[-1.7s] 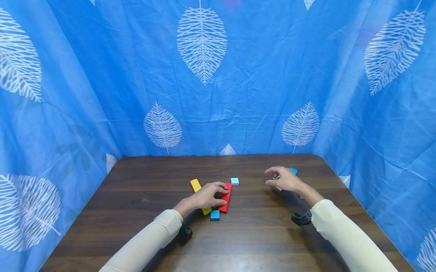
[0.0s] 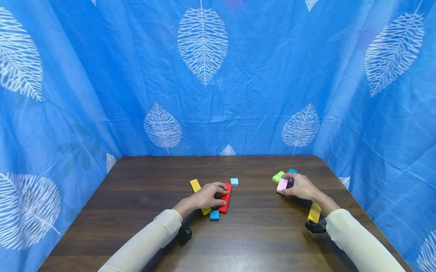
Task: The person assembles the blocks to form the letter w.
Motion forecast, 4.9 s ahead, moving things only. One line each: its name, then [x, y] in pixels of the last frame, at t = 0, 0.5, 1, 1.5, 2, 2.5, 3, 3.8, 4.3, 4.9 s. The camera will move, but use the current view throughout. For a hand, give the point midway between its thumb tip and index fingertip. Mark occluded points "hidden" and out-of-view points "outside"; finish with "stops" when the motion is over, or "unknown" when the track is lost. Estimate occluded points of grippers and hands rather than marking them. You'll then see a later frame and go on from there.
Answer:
pink rectangular block: [282, 185] [269, 183] [251, 189] [245, 193] stops
right hand: [283, 186] [268, 184] [252, 190] [246, 193] [247, 192] [246, 191] [246, 190] [261, 178] [276, 174] [280, 175]

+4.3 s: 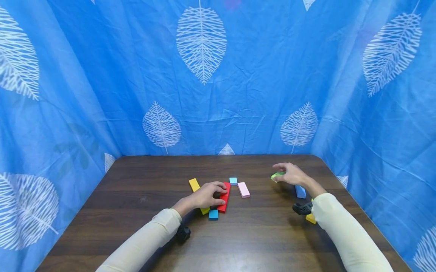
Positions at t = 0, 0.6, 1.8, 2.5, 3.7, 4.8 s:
lime green rectangular block: [277, 175] [279, 174] [267, 182] [256, 197] [251, 208] [249, 205]
right hand: [275, 173] [279, 174] [267, 181] [255, 198] [253, 209] [252, 205]

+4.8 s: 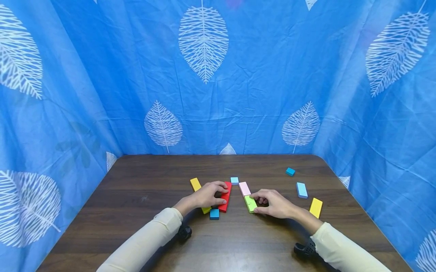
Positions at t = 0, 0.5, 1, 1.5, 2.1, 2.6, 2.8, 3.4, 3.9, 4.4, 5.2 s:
teal square block: [290, 172] [290, 172] [290, 172] [290, 172] [290, 172] [290, 171] [290, 171] [279, 175] [273, 186] [268, 196] [264, 214]
left hand: [228, 199] [229, 199] [230, 198] [246, 195] [252, 200] stops
right hand: [253, 204] [253, 204] [257, 198] [274, 175] [289, 167] [288, 170] [290, 171] [280, 175] [272, 187] [267, 198] [264, 215]

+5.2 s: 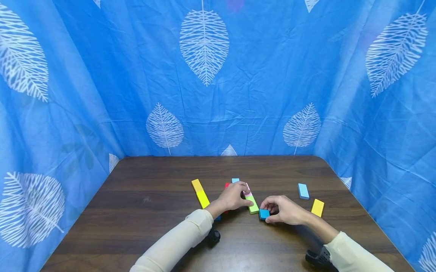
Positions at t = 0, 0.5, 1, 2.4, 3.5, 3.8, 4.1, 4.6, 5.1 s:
yellow rectangular block: [317, 209] [317, 209] [317, 209] [317, 209] [313, 213] [312, 211] [306, 208] [285, 205] [273, 204]
right hand: [264, 216] [263, 219] [263, 220] [275, 208] [321, 216] [319, 214] [313, 210] [291, 206] [279, 206]

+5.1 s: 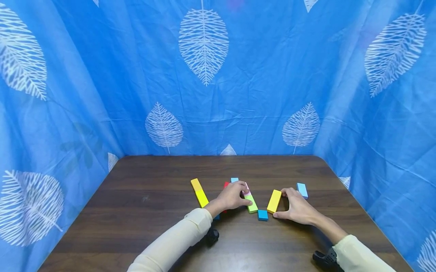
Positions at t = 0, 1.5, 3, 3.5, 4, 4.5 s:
light blue rectangular block: [302, 190] [302, 190] [302, 191] [299, 188] [284, 184] [278, 183]
right hand: [279, 205] [277, 201] [302, 192] [299, 190] [284, 185] [278, 184]

